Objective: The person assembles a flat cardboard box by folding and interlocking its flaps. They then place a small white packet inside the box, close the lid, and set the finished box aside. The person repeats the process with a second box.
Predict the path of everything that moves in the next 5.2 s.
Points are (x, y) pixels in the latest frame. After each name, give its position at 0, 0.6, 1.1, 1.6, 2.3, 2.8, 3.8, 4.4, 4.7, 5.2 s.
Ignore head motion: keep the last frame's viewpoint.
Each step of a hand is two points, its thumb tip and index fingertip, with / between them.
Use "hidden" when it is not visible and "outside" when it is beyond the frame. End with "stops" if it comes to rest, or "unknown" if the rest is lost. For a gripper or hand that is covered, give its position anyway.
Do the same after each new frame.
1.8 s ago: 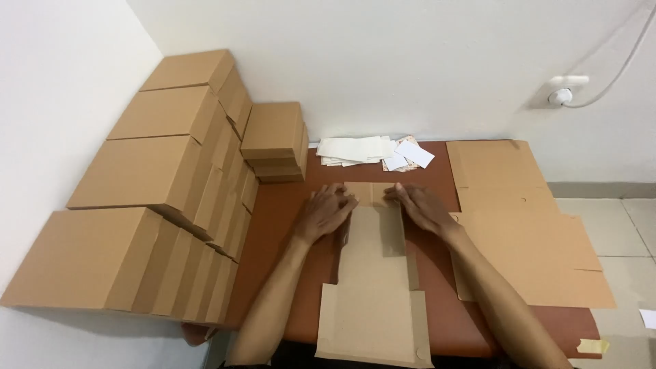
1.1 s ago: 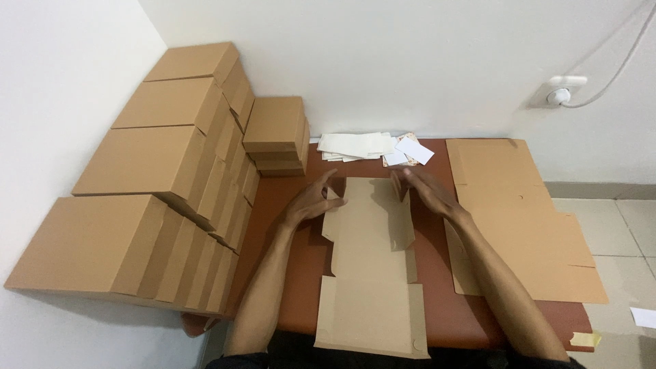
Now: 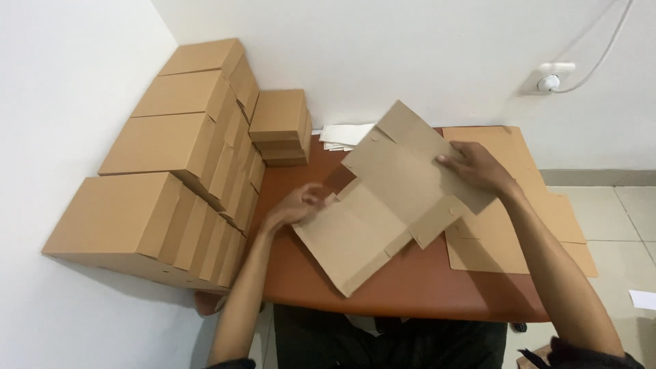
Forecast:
brown folding cardboard box: (387, 201) (404, 201) (377, 187) (368, 188) (368, 174) (367, 172) (368, 174) (370, 177) (370, 179) (371, 185)
left hand: (330, 206)/(323, 187) (329, 240)/(323, 197) (304, 231)/(282, 203) (334, 115)/(341, 109) (381, 214)/(380, 188) (380, 213)/(382, 185) (351, 217)/(346, 196) (342, 229)/(339, 205) (371, 252)/(361, 226) (345, 259)/(345, 209)
right hand: (441, 158)/(443, 162) (470, 168)/(475, 161) (455, 161)/(458, 154) (448, 231)/(473, 206) (416, 169)/(424, 151) (414, 183)/(411, 174) (398, 233)/(397, 225) (393, 243)/(389, 234) (387, 249)/(388, 235) (400, 246)/(387, 217)

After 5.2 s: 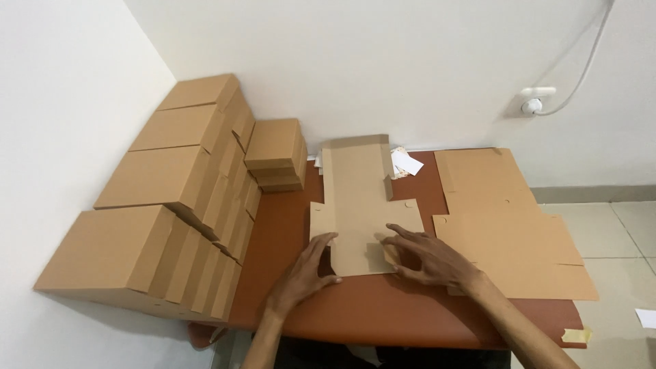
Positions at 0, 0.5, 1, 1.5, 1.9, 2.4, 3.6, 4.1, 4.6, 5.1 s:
brown folding cardboard box: (362, 207) (361, 204) (364, 221) (367, 218) (374, 221) (375, 225) (411, 216) (412, 212) stops
left hand: (338, 283)/(337, 232) (332, 270)/(323, 256) (321, 265)/(325, 260) (343, 276)/(351, 273) (368, 282)/(358, 266) (405, 287)/(383, 281) (368, 243)/(376, 236) (363, 244)/(377, 232) (369, 244)/(374, 240) (373, 248)/(378, 241)
right hand: (394, 268)/(379, 239) (405, 272)/(396, 243) (417, 259)/(417, 251) (402, 269)/(390, 255) (407, 267)/(390, 258) (409, 232)/(408, 232) (396, 267)/(393, 262) (378, 256)/(379, 254) (378, 249)/(379, 248) (381, 245)/(380, 248)

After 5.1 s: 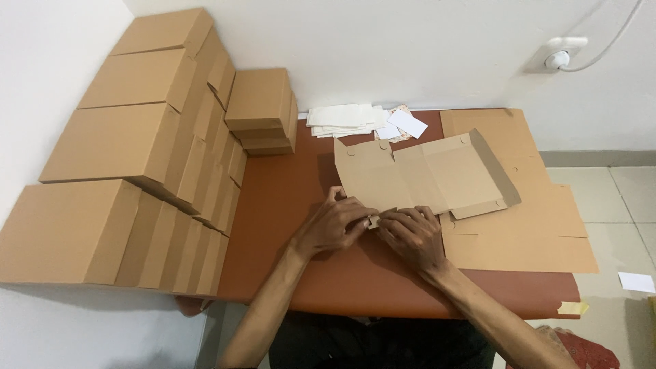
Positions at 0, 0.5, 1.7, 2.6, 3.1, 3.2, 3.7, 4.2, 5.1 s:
brown folding cardboard box: (415, 181) (412, 181) (385, 179) (385, 174) (382, 175) (384, 175) (383, 175) (382, 175) (371, 182)
left hand: (372, 224)/(378, 217) (365, 220)/(371, 216) (389, 216)/(379, 228) (380, 212)/(376, 221) (378, 205)/(374, 218) (381, 208)/(373, 207) (374, 216)/(373, 210) (367, 211)/(370, 208) (334, 198)/(348, 178)
right hand: (380, 220)/(380, 224) (386, 220)/(389, 202) (385, 206)/(381, 206) (386, 192)/(387, 210) (386, 199)/(391, 219) (381, 214)/(386, 212) (385, 222)/(382, 209) (391, 217)/(385, 209) (384, 205)/(381, 213)

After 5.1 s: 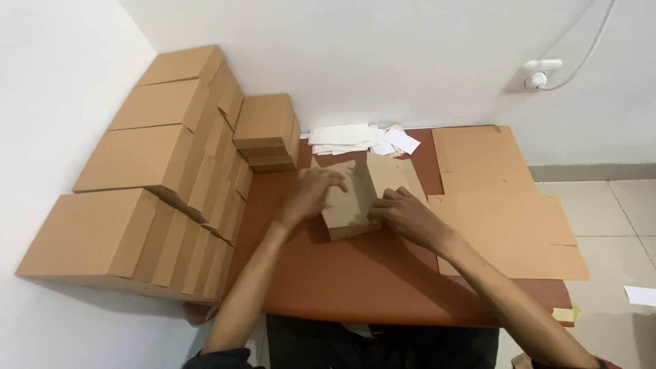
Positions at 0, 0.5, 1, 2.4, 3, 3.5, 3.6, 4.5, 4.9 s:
brown folding cardboard box: (367, 193) (367, 243) (345, 201) (345, 189) (343, 183) (343, 180) (344, 180) (356, 180) (357, 182)
left hand: (333, 209)/(346, 190) (313, 303)/(315, 296) (363, 243)/(364, 236) (376, 239)/(380, 234) (379, 214)/(375, 220) (376, 210)/(374, 215) (374, 207)/(375, 210) (358, 204)/(365, 199) (361, 206)/(371, 201)
right hand: (378, 213)/(376, 222) (416, 253)/(403, 246) (376, 256)/(367, 232) (387, 211)/(383, 203) (387, 208)/(381, 203) (382, 209)/(377, 204) (379, 218)/(378, 202) (371, 207)/(371, 207) (367, 211)/(371, 212)

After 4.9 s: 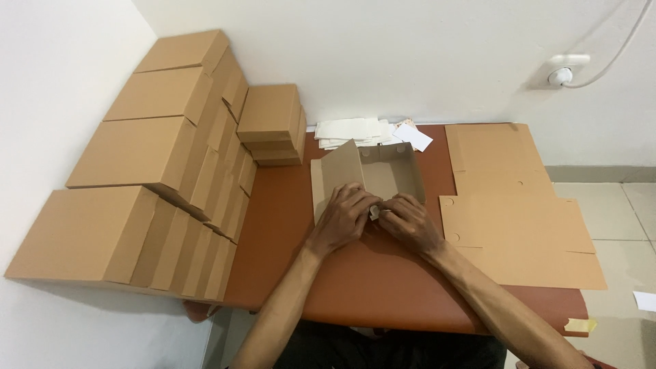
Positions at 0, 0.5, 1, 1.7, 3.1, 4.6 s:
brown folding cardboard box: (366, 181) (367, 181) (369, 181) (370, 182) (377, 204) (344, 187)
left hand: (370, 207)/(380, 203) (372, 221)/(382, 204) (374, 217)/(382, 193) (371, 213)/(380, 201) (330, 175)/(332, 182) (391, 208)/(394, 207)
right hand: (375, 212)/(380, 214) (381, 209)/(387, 217) (380, 209)/(379, 207) (381, 207)/(379, 206) (420, 161)/(426, 134) (402, 193)/(400, 192)

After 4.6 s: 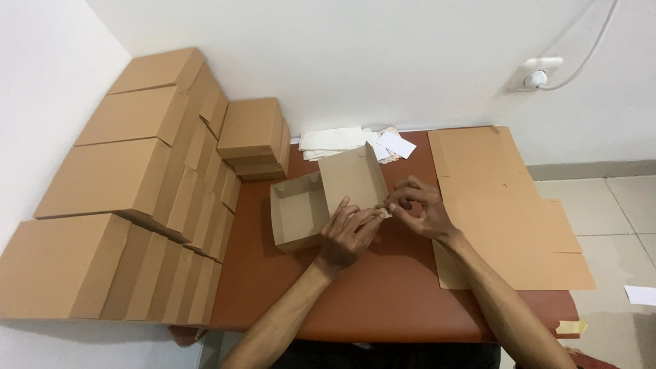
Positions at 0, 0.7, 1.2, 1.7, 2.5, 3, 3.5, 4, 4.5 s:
brown folding cardboard box: (328, 200) (330, 199) (331, 196) (327, 192) (398, 174) (405, 180) (399, 175) (403, 181) (405, 181)
left hand: (377, 218)/(380, 217) (377, 221)/(380, 223) (378, 216)/(378, 215) (378, 212)/(376, 208) (354, 235)/(350, 197) (356, 207)/(363, 205) (349, 204)/(357, 201) (363, 207)/(361, 193) (360, 209)/(368, 206)
right hand: (386, 203)/(385, 201) (385, 207)/(384, 213) (382, 223)/(379, 214) (393, 200)/(388, 197) (432, 201)/(425, 190) (382, 208)/(394, 202) (385, 202)/(390, 201) (371, 214)/(369, 218) (368, 216)/(370, 222)

